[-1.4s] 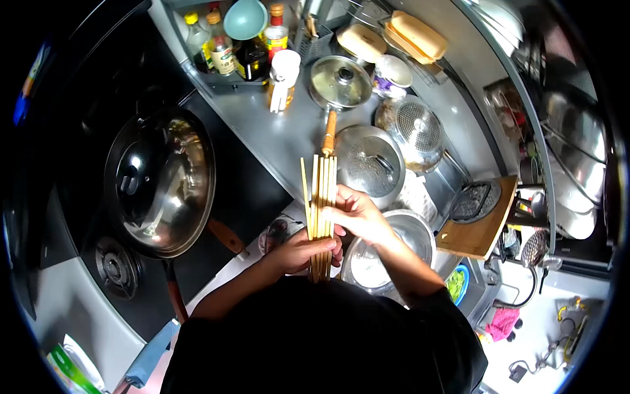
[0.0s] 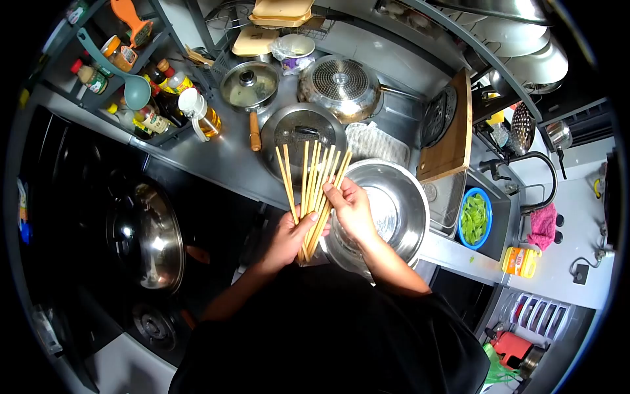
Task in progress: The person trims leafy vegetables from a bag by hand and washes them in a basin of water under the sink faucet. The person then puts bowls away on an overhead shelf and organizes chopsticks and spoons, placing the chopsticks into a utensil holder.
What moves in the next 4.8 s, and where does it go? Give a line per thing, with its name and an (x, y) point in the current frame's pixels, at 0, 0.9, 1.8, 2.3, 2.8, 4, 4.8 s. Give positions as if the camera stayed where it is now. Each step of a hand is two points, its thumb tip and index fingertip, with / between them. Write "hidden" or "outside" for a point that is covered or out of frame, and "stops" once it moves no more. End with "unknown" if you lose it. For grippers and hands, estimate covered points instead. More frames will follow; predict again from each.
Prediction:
bundle of wooden chopsticks: (313, 200) (305, 177) (309, 178) (302, 172) (247, 202) (224, 156) (202, 28)
left hand: (313, 213)/(321, 208) (305, 202)/(306, 208) (299, 198)/(292, 194) (297, 205)/(301, 205) (201, 205)/(236, 204) (235, 163)/(208, 160) (259, 212)/(252, 206)
right hand: (329, 184)/(320, 182) (306, 166)/(313, 163) (292, 160)/(296, 159) (312, 166)/(308, 164) (249, 215)/(237, 192) (202, 162)/(208, 155) (177, 36)/(184, 32)

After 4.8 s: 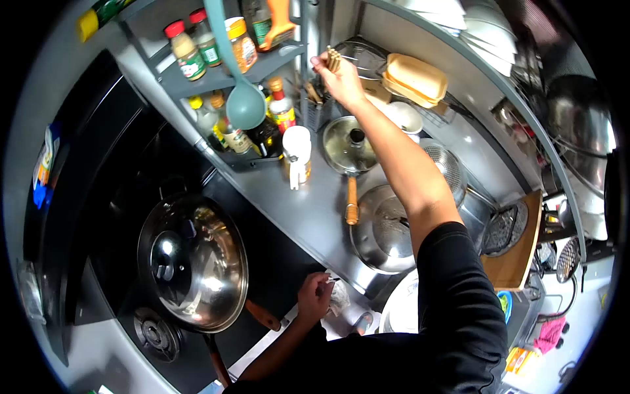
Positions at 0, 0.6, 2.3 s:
bundle of wooden chopsticks: (333, 63) (334, 65) (428, 167)
left hand: (331, 284)/(326, 275) (320, 287)/(318, 284) (388, 344)/(390, 334)
right hand: (312, 61)/(317, 60) (318, 72)/(323, 71) (453, 355)/(456, 343)

